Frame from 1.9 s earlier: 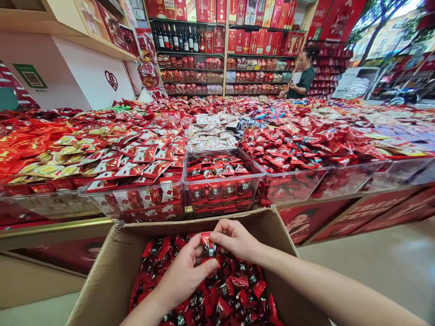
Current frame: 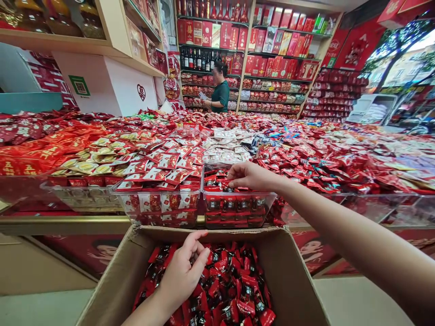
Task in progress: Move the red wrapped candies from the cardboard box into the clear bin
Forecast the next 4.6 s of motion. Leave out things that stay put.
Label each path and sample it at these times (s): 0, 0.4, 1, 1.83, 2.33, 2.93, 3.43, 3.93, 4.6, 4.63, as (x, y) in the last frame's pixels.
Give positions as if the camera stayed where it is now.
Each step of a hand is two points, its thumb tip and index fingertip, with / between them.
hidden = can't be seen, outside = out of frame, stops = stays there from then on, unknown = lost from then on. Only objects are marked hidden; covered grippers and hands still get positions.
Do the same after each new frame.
red and black wrapped candy: hidden hidden hidden hidden hidden (215, 239) (222, 250) (220, 249) stops
left hand: (207, 250)/(208, 234) (208, 251)/(209, 235) (211, 255)/(214, 244) (201, 317)/(208, 302) unknown
right hand: (230, 186)/(230, 182) (231, 188)/(234, 187) (229, 189)/(231, 190) (225, 299)/(222, 294) (223, 302)/(220, 302) (218, 253)/(219, 252) (225, 252)/(227, 250) (229, 250)/(220, 243) (224, 248)/(223, 246) (224, 250)/(223, 247)

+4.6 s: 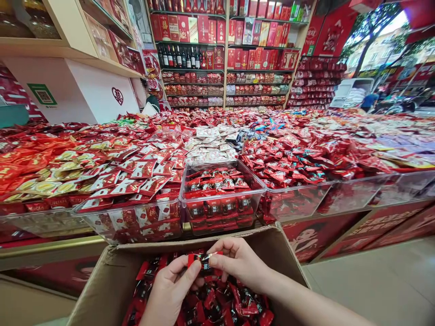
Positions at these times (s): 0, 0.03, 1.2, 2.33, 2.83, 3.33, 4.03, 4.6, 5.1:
red and black wrapped candy: (204, 261) (203, 261) (224, 181) (224, 180) (223, 184) (214, 186) hidden hidden hidden
right hand: (208, 262)/(209, 258) (207, 264)/(209, 258) (228, 179)/(221, 180) (225, 188)/(221, 189) (228, 189)/(226, 189) (220, 188)/(218, 188) (201, 245)/(201, 258) (201, 272)/(197, 257) (203, 272)/(204, 254)

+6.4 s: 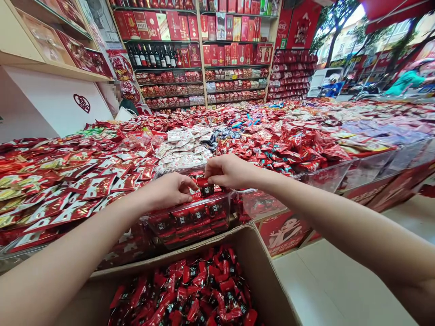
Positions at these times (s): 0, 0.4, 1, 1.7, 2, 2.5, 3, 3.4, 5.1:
left hand: (193, 198)/(198, 193) (192, 199)/(197, 194) (191, 200)/(196, 196) (190, 201)/(194, 198) (189, 201)/(195, 197) (188, 201)/(196, 197) (192, 196)/(197, 189) (189, 198)/(195, 187) (182, 313)/(191, 304)
right hand: (213, 180)/(209, 181) (211, 184)/(207, 186) (217, 184)/(213, 186) (225, 185)/(219, 186) (224, 189)/(218, 191) (220, 189)/(215, 191) (212, 195)/(209, 193) (210, 196)/(207, 194) (214, 304)/(209, 299)

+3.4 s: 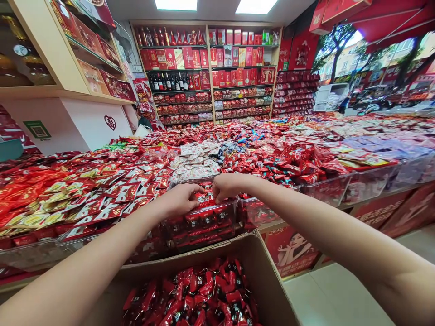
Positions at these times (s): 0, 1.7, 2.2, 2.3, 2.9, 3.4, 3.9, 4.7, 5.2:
red and black wrapped candy: hidden hidden (189, 276) (189, 276) (190, 290) (187, 283) (230, 189) (222, 191) (219, 189)
left hand: (201, 203)/(206, 194) (192, 313)/(200, 306) (200, 294)/(196, 263) (200, 293)/(198, 265) (189, 278)/(188, 265) (190, 281)/(187, 267) (186, 231)/(192, 222) (217, 201)/(217, 203) (215, 203)/(214, 206)
right hand: (219, 203)/(216, 201) (222, 311)/(216, 307) (190, 287)/(191, 280) (190, 282)/(192, 279) (196, 279)/(191, 277) (192, 304)/(189, 284) (231, 197)/(230, 193) (230, 192)/(227, 192) (229, 192)/(225, 191)

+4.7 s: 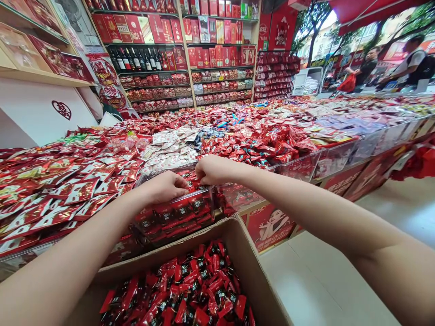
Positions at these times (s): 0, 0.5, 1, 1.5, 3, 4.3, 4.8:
left hand: (191, 192)/(191, 194) (188, 195)/(188, 197) (189, 194)/(188, 198) (186, 194)/(190, 199) (165, 325)/(174, 302) unknown
right hand: (204, 181)/(201, 181) (203, 181)/(199, 181) (205, 184)/(200, 182) (202, 188)/(199, 186) (194, 305)/(193, 305) unknown

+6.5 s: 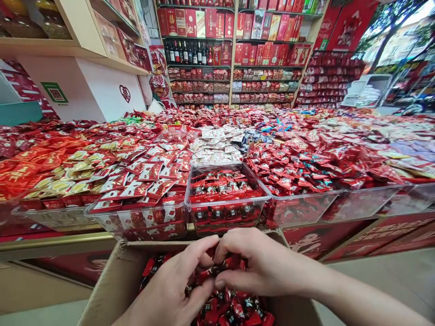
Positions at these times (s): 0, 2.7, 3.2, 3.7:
red and black wrapped candy: (212, 258) (203, 180) hidden hidden
right hand: (223, 283)/(221, 272) (203, 186)/(202, 186) (234, 291)/(234, 299) (226, 303)/(234, 299)

